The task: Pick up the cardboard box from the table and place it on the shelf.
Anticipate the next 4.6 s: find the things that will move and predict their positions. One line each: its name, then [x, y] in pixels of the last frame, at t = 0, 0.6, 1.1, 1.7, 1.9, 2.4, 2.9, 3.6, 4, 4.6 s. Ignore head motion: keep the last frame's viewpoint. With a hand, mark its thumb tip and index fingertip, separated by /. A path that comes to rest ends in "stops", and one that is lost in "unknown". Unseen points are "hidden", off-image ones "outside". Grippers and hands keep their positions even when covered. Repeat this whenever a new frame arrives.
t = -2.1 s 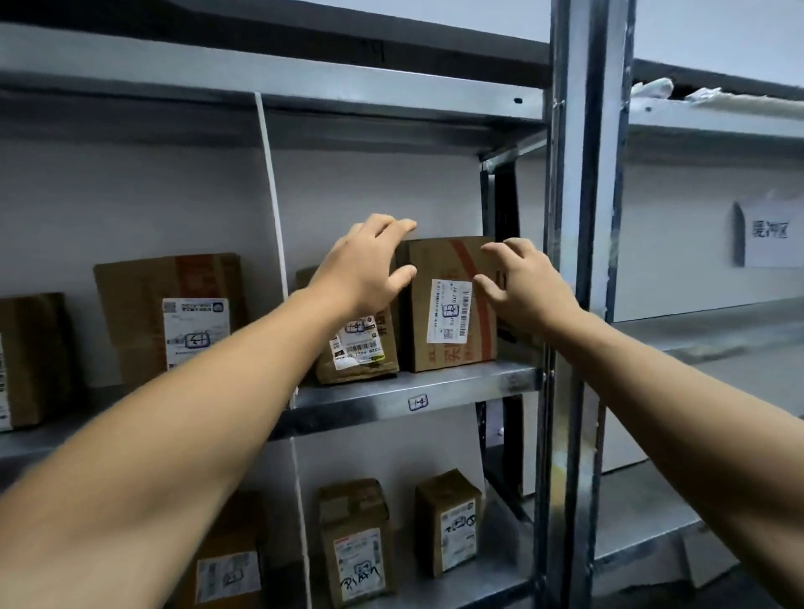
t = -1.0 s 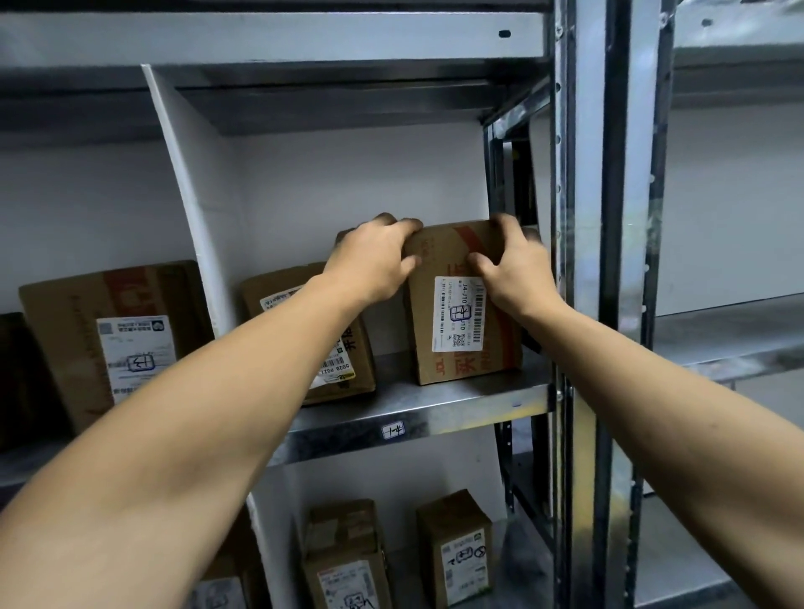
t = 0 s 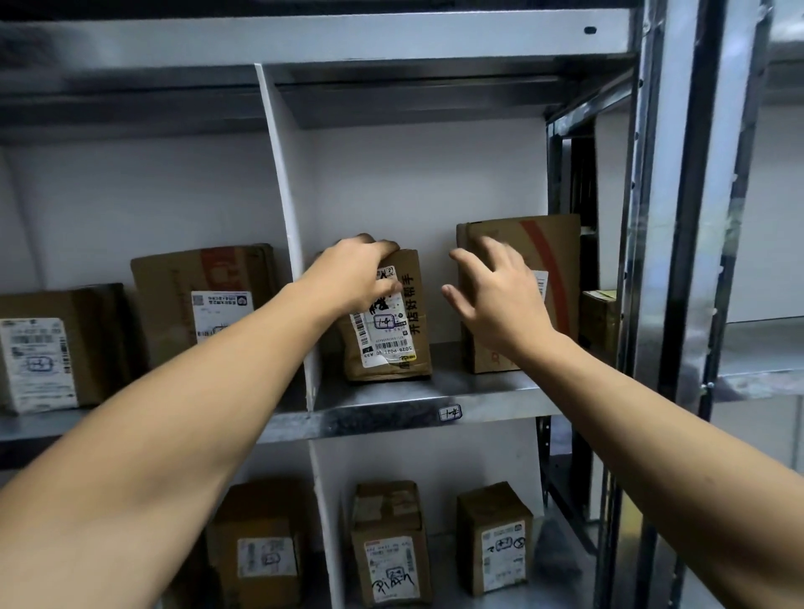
left hand: [400, 284]/[394, 251] [342, 301]/[344, 256] outside outside outside outside outside outside outside outside
right hand: [446, 286]/[457, 252] [418, 328]/[429, 290] outside/[7, 585] outside outside outside outside outside outside outside

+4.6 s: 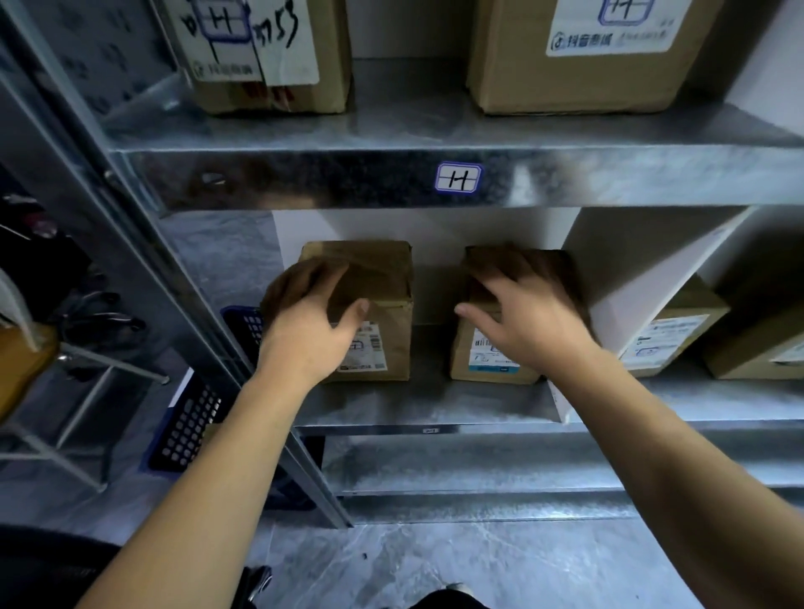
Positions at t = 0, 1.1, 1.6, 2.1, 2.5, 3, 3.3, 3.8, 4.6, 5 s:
tape-wrapped brown box with white label: [352, 308] [346, 308] [335, 315] stops
small brown box with white label: [672, 329] [672, 329] [672, 329] [672, 329] [672, 329] [672, 329] [672, 329] [658, 322] [652, 322] [650, 321]
tall brown box with dark tape: [763, 337] [763, 337] [763, 337] [763, 337] [763, 337] [763, 337] [763, 337] outside outside outside
left hand: [363, 295]/[343, 260] [360, 283]/[343, 245] [494, 310]/[498, 267] [484, 310]/[479, 274] [487, 318]/[486, 277] [663, 387]/[666, 342] [755, 393]/[748, 341] [704, 317]/[685, 268] [697, 319]/[678, 286] [701, 315]/[678, 282]
right hand: [459, 304]/[466, 265] [441, 296]/[451, 261] [523, 315]/[534, 290] [515, 327]/[520, 301] [536, 332]/[542, 305] [718, 390]/[705, 362] outside outside outside outside

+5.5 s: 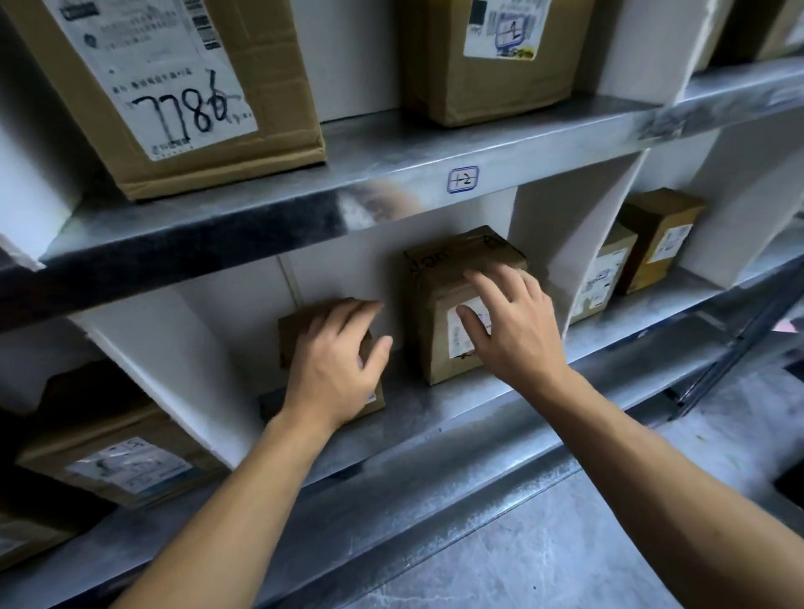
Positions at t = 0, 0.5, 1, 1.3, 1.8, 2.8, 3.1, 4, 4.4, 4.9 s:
small brown box with taped top: [602, 272] [602, 272] [602, 272] [602, 272] [594, 254] [581, 263] [584, 264] [575, 270] stops
small orange-brown box: [658, 239] [658, 239] [658, 239] [658, 239] [664, 230] [662, 232] [670, 230] stops
left hand: [384, 336]/[375, 305] [622, 325]/[613, 288] [703, 290]/[686, 256] [661, 246]/[645, 217] [632, 247]/[606, 224] [626, 239]/[597, 226] [634, 239]/[604, 223] [718, 285]/[684, 264] outside/[793, 275] outside
right hand: [464, 308]/[472, 279] [691, 340]/[697, 310] [776, 311]/[775, 282] [720, 263]/[718, 233] [658, 230]/[650, 208] [657, 232]/[646, 211] [667, 228]/[656, 208] [744, 270]/[724, 253] outside outside

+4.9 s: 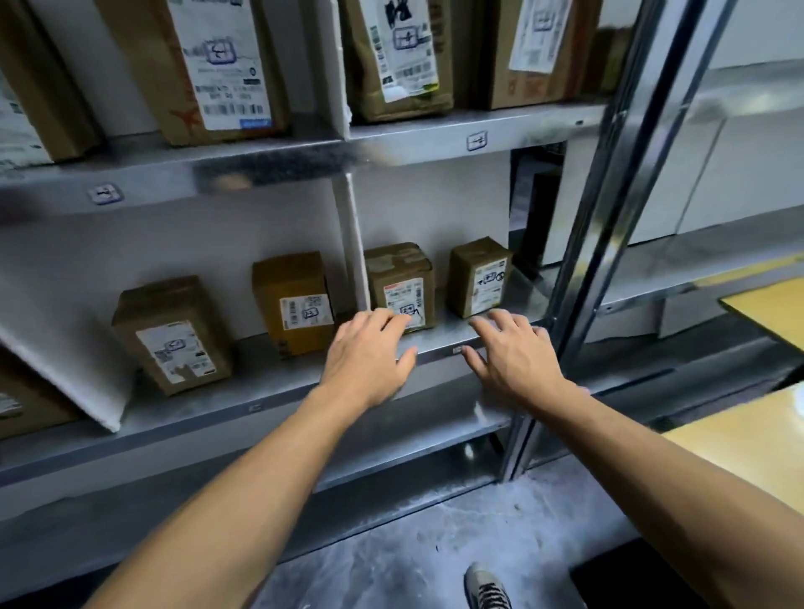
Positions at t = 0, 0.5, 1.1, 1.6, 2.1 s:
left hand: [413, 343]/[406, 313] [441, 264]/[421, 252] [437, 268]/[414, 252] [430, 269]/[406, 252] [431, 260]/[413, 245]
right hand: [462, 349]/[473, 326] [481, 268]/[485, 251] [464, 276]/[463, 253] [474, 276]/[475, 252] [477, 266]/[478, 247]

